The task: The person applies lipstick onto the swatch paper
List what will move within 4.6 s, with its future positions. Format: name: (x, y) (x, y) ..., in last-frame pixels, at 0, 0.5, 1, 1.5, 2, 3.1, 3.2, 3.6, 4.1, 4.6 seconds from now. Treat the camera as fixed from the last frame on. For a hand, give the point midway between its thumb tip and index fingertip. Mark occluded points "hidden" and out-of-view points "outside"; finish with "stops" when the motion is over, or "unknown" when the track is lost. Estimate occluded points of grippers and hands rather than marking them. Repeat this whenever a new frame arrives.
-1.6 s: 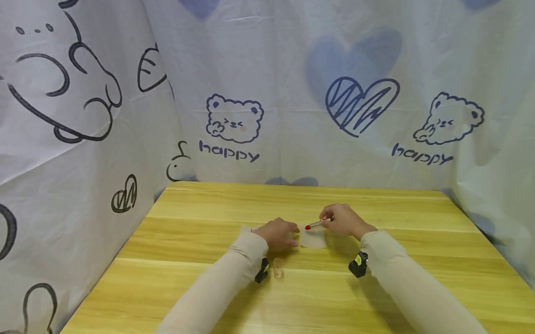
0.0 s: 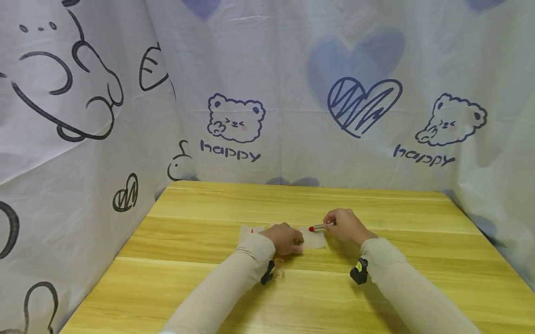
red lipstick in silver tube: (323, 225) (324, 235) (325, 240) (327, 238) (328, 236) (312, 236) (310, 235) (302, 239) (298, 241) (295, 243)
left hand: (300, 244) (300, 245) (301, 243) (301, 243) (300, 243) (297, 233) (296, 231) (293, 232) (292, 228) (285, 232)
right hand: (319, 222) (321, 229) (322, 232) (324, 231) (327, 229) (311, 229) (308, 229) (302, 232) (298, 234) (293, 239)

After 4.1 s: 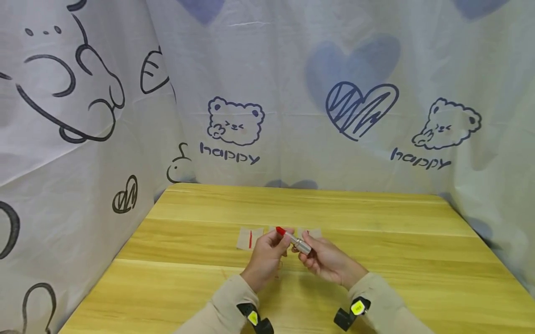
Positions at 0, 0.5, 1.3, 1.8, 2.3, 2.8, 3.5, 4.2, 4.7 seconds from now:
red lipstick in silver tube: (297, 242) (294, 244) (302, 241) (312, 240) (312, 240) (313, 239) (310, 236) (302, 247) (300, 246)
clear lipstick cap: (278, 273) (278, 273) (278, 273) (278, 273) (278, 267) (276, 266) (278, 247) (280, 247) (286, 247)
left hand: (290, 229) (284, 234) (288, 236) (280, 245) (280, 264) (281, 263) (282, 250) (287, 246) (290, 245)
right hand: (296, 236) (291, 241) (299, 239) (309, 239) (310, 239) (310, 238) (307, 236) (300, 243) (298, 241)

